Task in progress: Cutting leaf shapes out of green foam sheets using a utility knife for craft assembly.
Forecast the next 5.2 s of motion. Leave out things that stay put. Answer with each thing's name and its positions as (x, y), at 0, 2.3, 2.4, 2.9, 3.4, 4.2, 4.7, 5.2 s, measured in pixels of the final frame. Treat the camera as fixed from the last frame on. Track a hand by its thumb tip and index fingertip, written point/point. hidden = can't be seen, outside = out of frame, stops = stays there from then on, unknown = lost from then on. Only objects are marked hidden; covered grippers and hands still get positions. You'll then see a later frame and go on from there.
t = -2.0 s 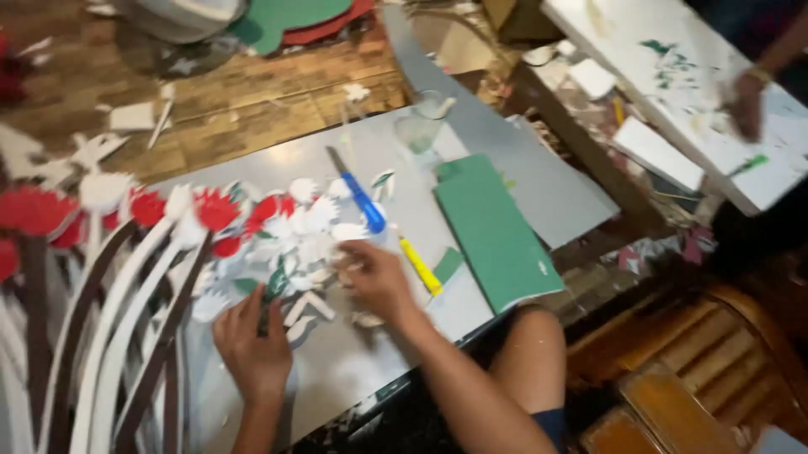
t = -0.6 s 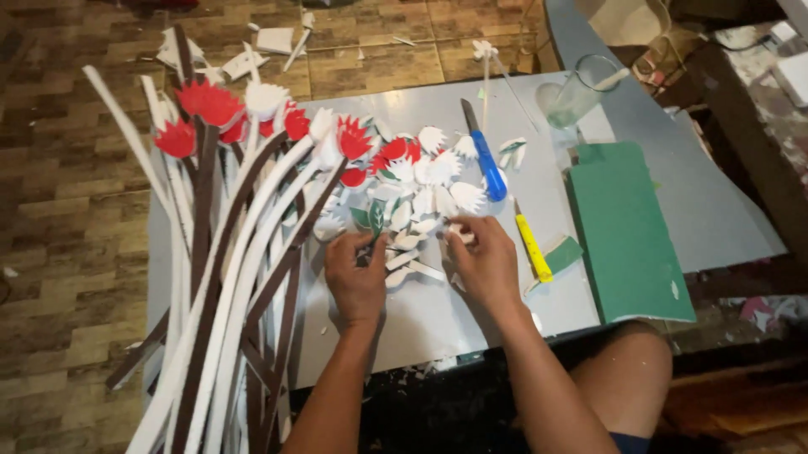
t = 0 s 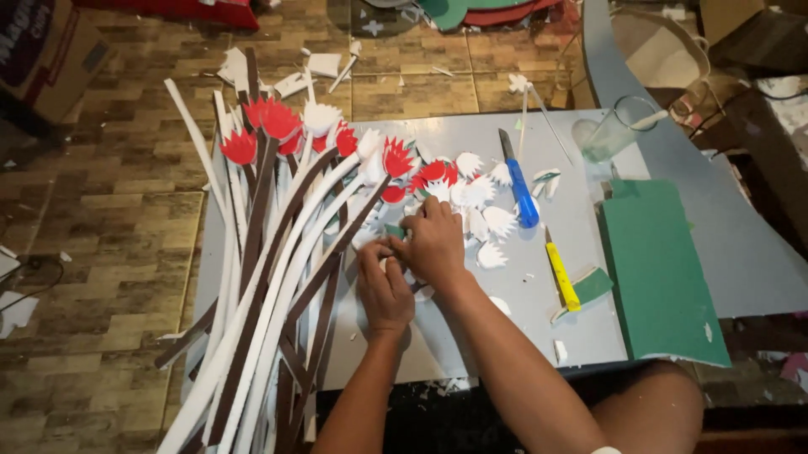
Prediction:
wooden-handled craft knife: hidden hidden (670, 207) (497, 297) (488, 325) (470, 325) (474, 324) (467, 325)
small green foam leaf: hidden (427, 275) (428, 276) (439, 300) (447, 299) stops
left hand: (389, 259)/(390, 257) (429, 285)/(420, 268) (427, 281)/(418, 268) (438, 311)/(440, 277) (453, 318)/(443, 273) (451, 315)/(445, 276) (449, 311)/(441, 274) (442, 307)/(443, 276)
right hand: (388, 236)/(405, 228) (795, 160)/(783, 169) (673, 235)/(662, 219) (494, 294)/(474, 287) (486, 319)/(465, 314) (471, 327)/(461, 302) (475, 326)/(464, 299) (464, 330)/(457, 302)

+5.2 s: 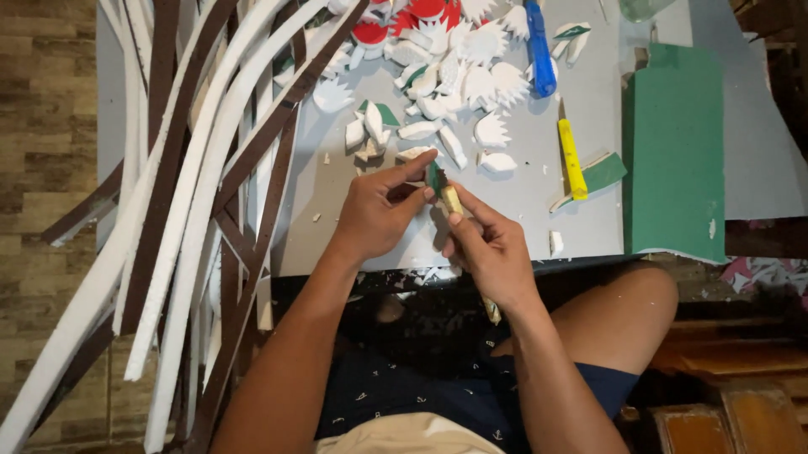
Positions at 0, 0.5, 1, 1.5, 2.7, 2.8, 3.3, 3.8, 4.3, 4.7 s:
right hand: (453, 218)/(446, 184) (449, 215)/(445, 182) (446, 214)/(444, 179) (443, 218)/(443, 183) (444, 233)/(448, 196) (444, 233)/(448, 196) (450, 239)/(454, 201) (477, 215)/(462, 186) (466, 214)/(450, 187) (464, 212)/(447, 184)

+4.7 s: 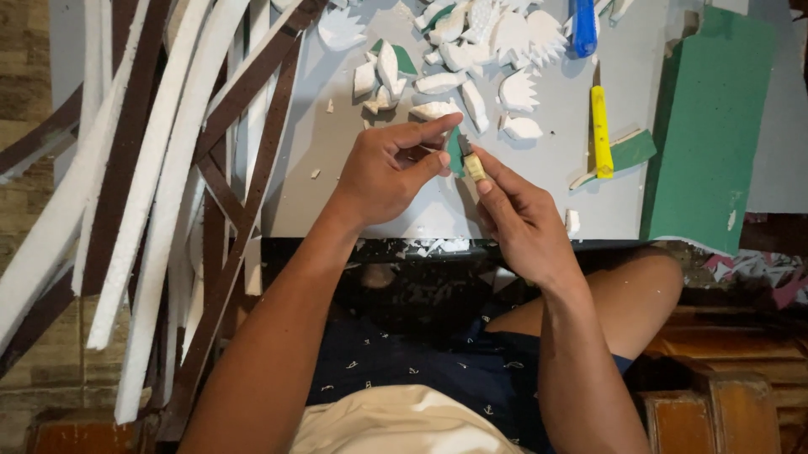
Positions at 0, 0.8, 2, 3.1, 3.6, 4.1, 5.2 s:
wooden-handled craft knife: (477, 173) (478, 171) (474, 168) (475, 170) (474, 176) (474, 180) (464, 193)
right hand: (484, 182)/(467, 149) (487, 187)/(475, 152) (479, 179)/(473, 152) (480, 189)/(476, 158) (479, 192)/(475, 162) (480, 197)/(476, 168) (456, 194)/(473, 153)

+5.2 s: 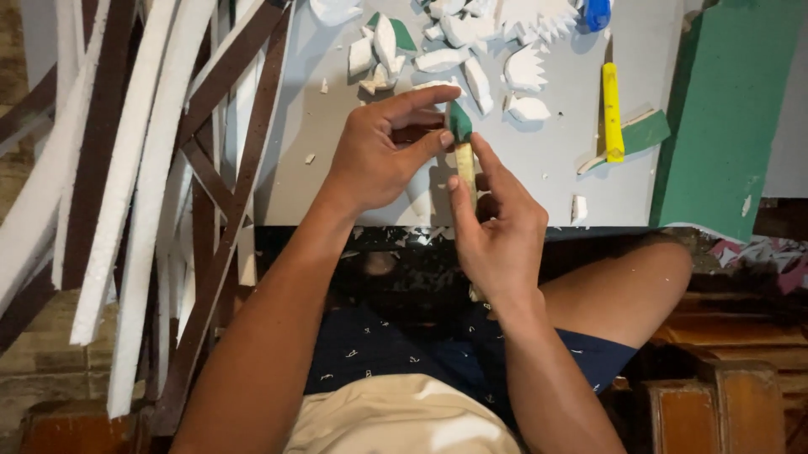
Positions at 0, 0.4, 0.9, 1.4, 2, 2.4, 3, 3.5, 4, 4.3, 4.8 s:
wooden-handled craft knife: (467, 179) (465, 173) (464, 172) (463, 173) (466, 174) (468, 177) (470, 181) (499, 192) (483, 151) stops
right hand: (458, 179)/(476, 135) (456, 174)/(473, 129) (454, 173)/(470, 130) (453, 175)/(469, 131) (457, 180)/(472, 136) (459, 183)/(474, 140) (462, 190)/(477, 149) (490, 201)/(503, 158) (486, 162)/(474, 129) (481, 162)/(469, 126) (479, 162)/(469, 126)

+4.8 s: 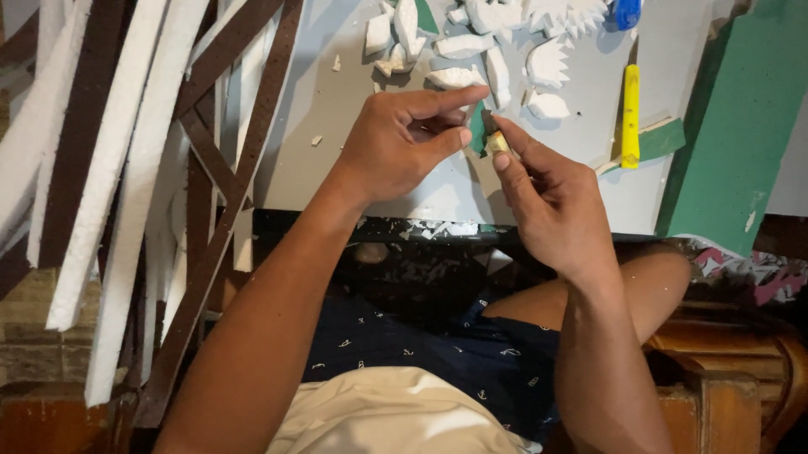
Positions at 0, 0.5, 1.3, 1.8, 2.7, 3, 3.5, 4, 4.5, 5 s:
wooden-handled craft knife: (499, 145) (498, 148) (496, 159) (510, 163) (502, 153) (500, 160) (547, 148) (533, 189) (501, 148) (497, 146)
right hand: (499, 159)/(489, 119) (499, 162)/(493, 123) (500, 173)/(489, 135) (518, 173)/(504, 139) (508, 169)/(496, 129) (507, 175)/(495, 136) (503, 148)/(510, 139) (530, 184)/(508, 189) (505, 157)/(492, 130) (499, 155)/(491, 125)

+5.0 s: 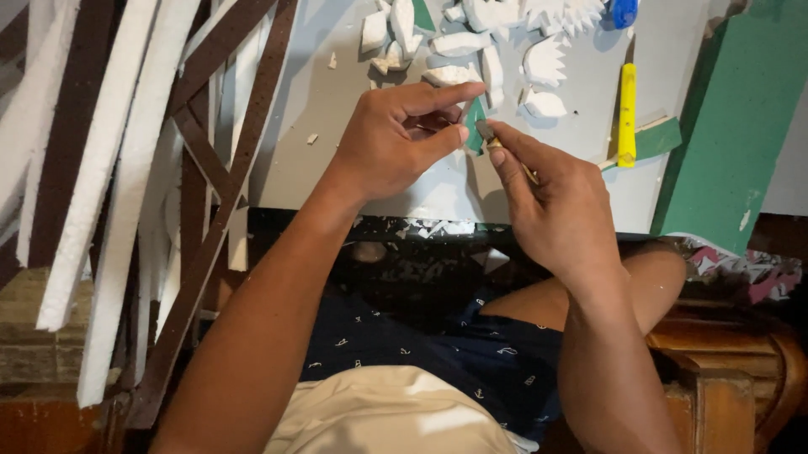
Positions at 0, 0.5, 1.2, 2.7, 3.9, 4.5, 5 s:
wooden-handled craft knife: (495, 145) (492, 145) (492, 156) (494, 157) (494, 164) (514, 166) (512, 177)
small green foam leaf: (473, 125) (474, 124) (475, 124) (475, 128) (473, 124) (467, 117) (461, 101)
left hand: (464, 130)/(479, 89) (463, 128)/(477, 87) (466, 128)/(478, 88) (466, 133)/(478, 93) (463, 126)/(482, 86) (452, 114)/(476, 75) (445, 102)/(458, 53)
right hand: (496, 155)/(488, 124) (497, 157)/(489, 126) (499, 167)/(489, 138) (502, 166)/(487, 134) (497, 174)/(483, 140) (512, 178)/(503, 135) (508, 150)/(512, 111)

